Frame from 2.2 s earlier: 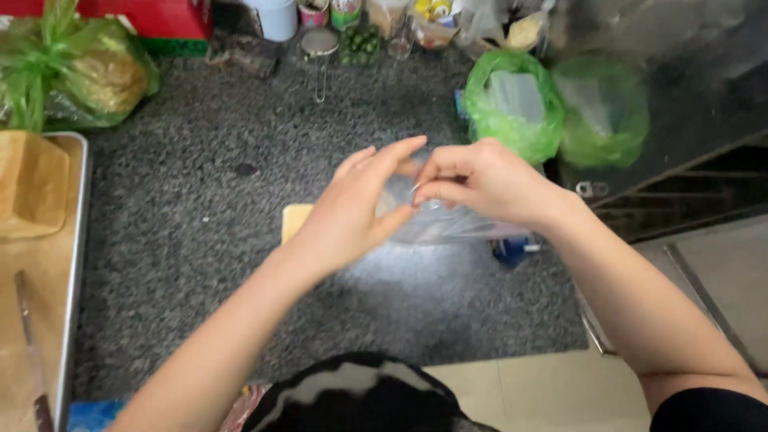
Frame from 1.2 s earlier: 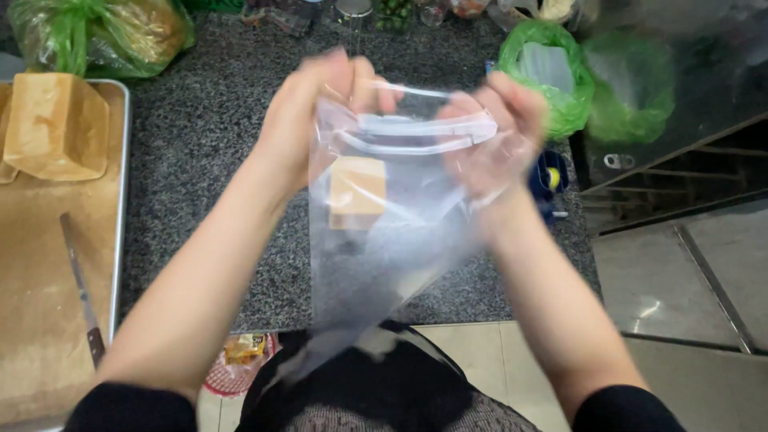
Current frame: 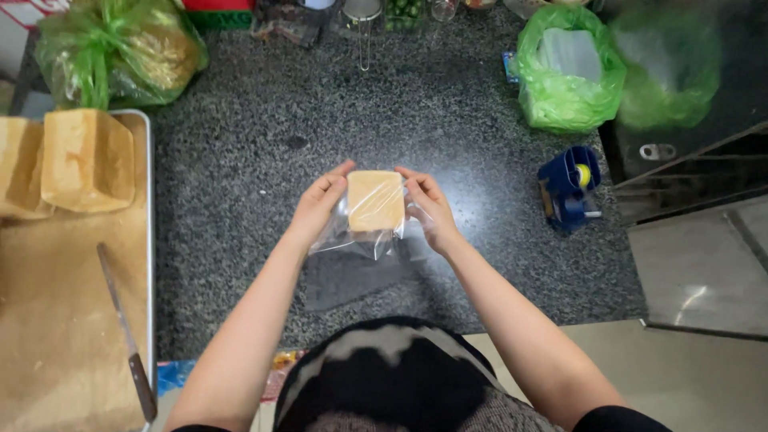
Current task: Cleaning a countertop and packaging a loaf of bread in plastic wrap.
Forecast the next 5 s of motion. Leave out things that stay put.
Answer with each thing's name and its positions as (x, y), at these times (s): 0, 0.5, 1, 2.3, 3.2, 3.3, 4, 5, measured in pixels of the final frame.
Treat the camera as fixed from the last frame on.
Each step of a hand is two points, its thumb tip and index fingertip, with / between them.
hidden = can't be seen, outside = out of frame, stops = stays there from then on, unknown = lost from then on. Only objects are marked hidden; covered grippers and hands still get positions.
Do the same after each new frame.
loaf of bread: (376, 202) (376, 202) (376, 202) (376, 219) (372, 230) (372, 220) (373, 185) (373, 215)
clear plastic bag: (370, 234) (378, 223) (376, 217) (375, 222) (376, 230) (376, 220) (373, 153) (367, 227)
left hand: (343, 180)/(347, 188) (340, 186)/(358, 190) (350, 258)/(338, 235) (367, 218)/(346, 212) (336, 210)/(347, 205) (335, 210)/(346, 205) (360, 237)/(353, 213) (314, 176)/(302, 197)
right hand: (409, 176)/(405, 183) (410, 181)/(407, 186) (410, 187)/(403, 193) (405, 212)/(398, 215) (397, 226)/(402, 212) (406, 211)/(399, 206) (388, 231)/(392, 208) (423, 175)/(428, 184)

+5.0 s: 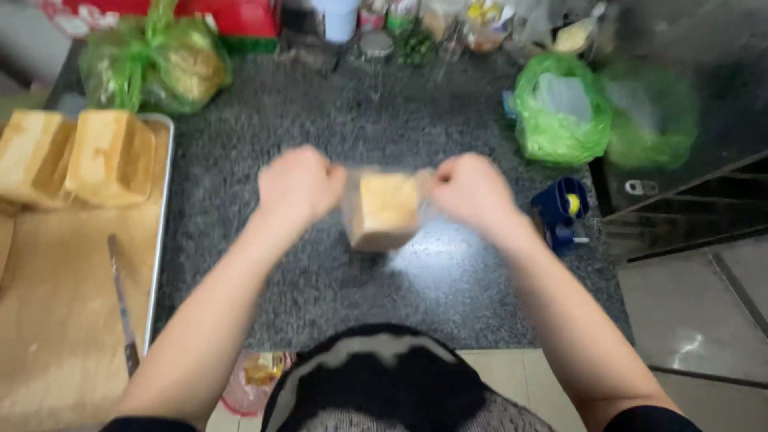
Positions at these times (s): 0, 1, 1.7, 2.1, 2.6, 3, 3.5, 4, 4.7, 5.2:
loaf of bread: (386, 210) (389, 228) (389, 228) (389, 228) (389, 228) (389, 228) (384, 238) (375, 236) (365, 228) (371, 230)
clear plastic bag: (384, 204) (399, 204) (394, 200) (391, 205) (391, 205) (391, 205) (379, 213) (358, 210) (343, 207) (353, 209)
left hand: (336, 179)/(322, 198) (415, 262)/(407, 227) (321, 219)/(334, 218) (317, 216)/(330, 195) (281, 166)/(354, 153) (304, 214)/(295, 193) (383, 246)/(343, 219) (379, 248)/(347, 223) (393, 266)/(386, 232) (394, 267)/(398, 234)
right hand: (433, 188)/(437, 198) (437, 182)/(439, 176) (438, 214)/(447, 217) (426, 215)/(449, 206) (314, 227)/(299, 170) (443, 196)/(431, 172) (414, 249)/(422, 219) (401, 250)/(411, 216) (394, 255)/(390, 233) (414, 250)/(409, 241)

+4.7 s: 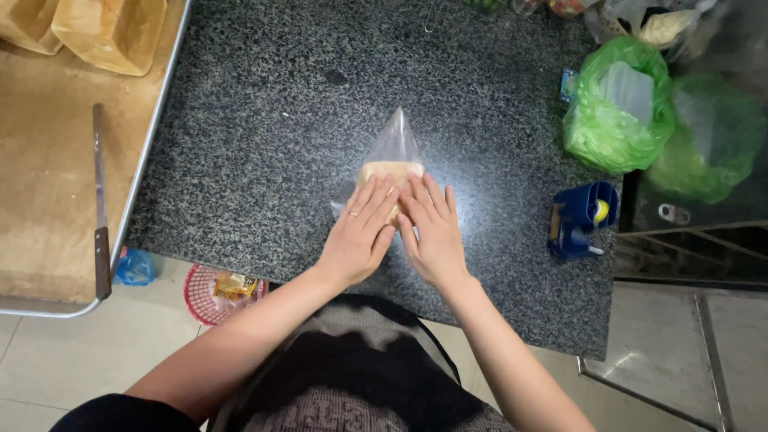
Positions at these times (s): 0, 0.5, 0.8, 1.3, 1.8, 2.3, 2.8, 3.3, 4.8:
loaf of bread: (391, 186) (399, 192) (402, 192) (402, 194) (402, 198) (403, 200) (403, 201) (396, 199) (398, 198)
clear plastic bag: (392, 163) (403, 169) (408, 172) (412, 175) (406, 187) (413, 178) (412, 184) (399, 182) (412, 185)
left hand: (395, 227)/(398, 189) (395, 228)/(411, 196) (395, 229)/(411, 198) (391, 228)/(413, 200) (395, 229)/(412, 195) (390, 232)/(381, 177) (391, 242)/(401, 197) (390, 217)/(343, 170) (372, 197)/(362, 165)
right hand: (398, 215)/(400, 191) (420, 216)/(419, 205) (421, 224)/(427, 213) (425, 207)/(433, 191) (405, 173)/(397, 148) (408, 185)/(419, 147) (395, 185)/(398, 145) (389, 176)/(423, 126) (419, 202)/(431, 175)

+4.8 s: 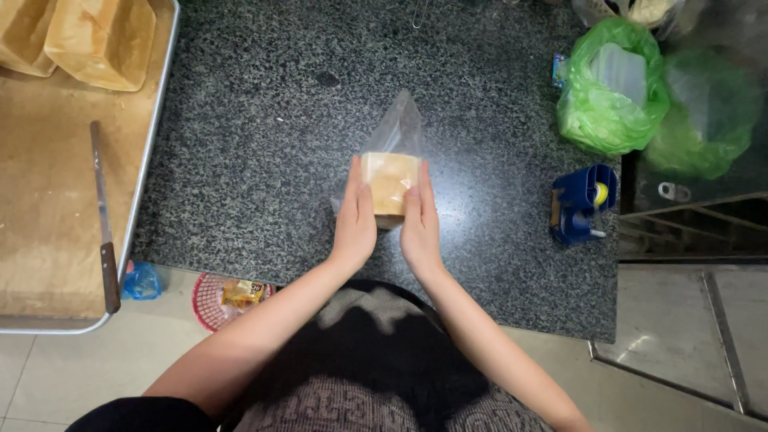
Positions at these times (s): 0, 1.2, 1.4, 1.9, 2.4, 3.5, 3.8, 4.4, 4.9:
clear plastic bag: (391, 162) (394, 169) (394, 171) (394, 166) (392, 173) (397, 180) (396, 191) stops
left hand: (366, 188)/(355, 158) (387, 222)/(401, 188) (387, 221)/(403, 190) (391, 224)/(406, 193) (378, 172)/(377, 137) (408, 226)/(410, 188) (407, 227)/(410, 187) (406, 227)/(405, 190) (386, 234)/(398, 200)
right hand: (413, 190)/(423, 163) (418, 195)/(424, 170) (419, 184)/(424, 164) (402, 168)/(414, 149) (406, 169)/(408, 160) (396, 174)/(391, 137) (389, 169)/(386, 158) (400, 180)/(390, 167) (417, 224)/(401, 193)

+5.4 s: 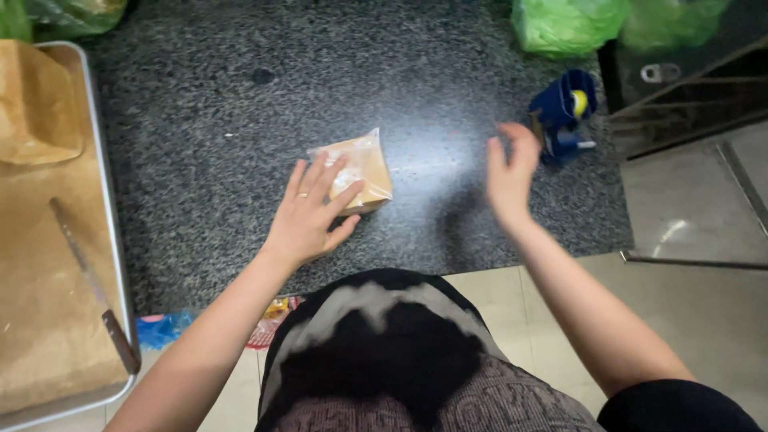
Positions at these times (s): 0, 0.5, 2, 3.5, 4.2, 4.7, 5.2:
loaf of bread: (354, 174) (358, 174) (359, 170) (364, 167) (365, 163) (372, 165) (377, 155)
clear plastic bag: (353, 169) (358, 170) (358, 166) (363, 164) (363, 160) (371, 161) (375, 154)
blue tape dispenser: (562, 116) (558, 120) (465, 135) stops
left hand: (358, 214)/(363, 182) (359, 207)/(364, 182) (364, 210)/(367, 174) (369, 210)/(377, 181) (379, 195)/(374, 179) (383, 206)/(380, 132) (379, 175)/(314, 71)
right hand: (490, 144)/(502, 129) (553, 146)/(573, 142) (487, 168)/(480, 173) (379, 202)/(414, 202) (393, 212)/(410, 208) (415, 215)/(415, 221) (411, 213)/(374, 228)

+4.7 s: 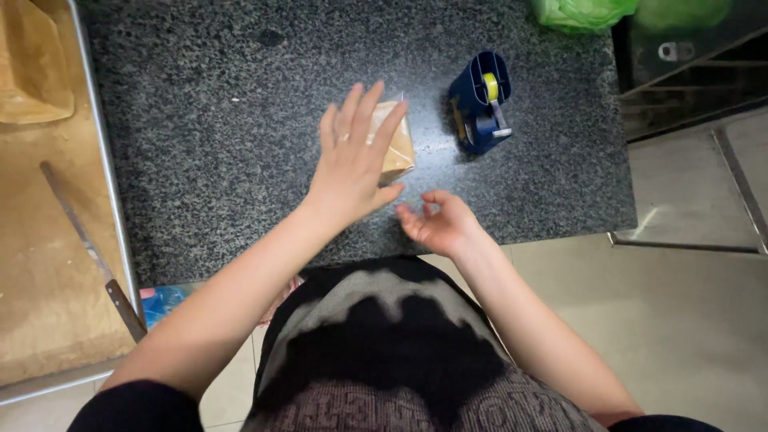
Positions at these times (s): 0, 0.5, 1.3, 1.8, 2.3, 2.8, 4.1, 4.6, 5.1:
loaf of bread: (388, 142) (396, 131) (366, 159) (366, 169) (366, 169) (366, 169) (357, 165) (354, 181) (335, 171)
clear plastic bag: (388, 138) (394, 130) (356, 160) (365, 171) (363, 169) (362, 169) (355, 167) (358, 180) (338, 171)
left hand: (395, 186)/(400, 107) (395, 153)/(336, 37) (359, 209)/(335, 173) (327, 213)/(296, 168) (312, 187)/(311, 171) (318, 188)/(317, 176) (322, 164)/(315, 168) (331, 176)/(320, 171) (311, 150)/(314, 140)
right hand: (425, 196)/(423, 202) (419, 194)/(381, 208) (404, 153)/(406, 128) (430, 176)/(433, 154) (426, 163)/(420, 158) (416, 161)/(415, 149) (394, 151)/(406, 155) (437, 156)/(433, 140) (382, 193)/(371, 177)

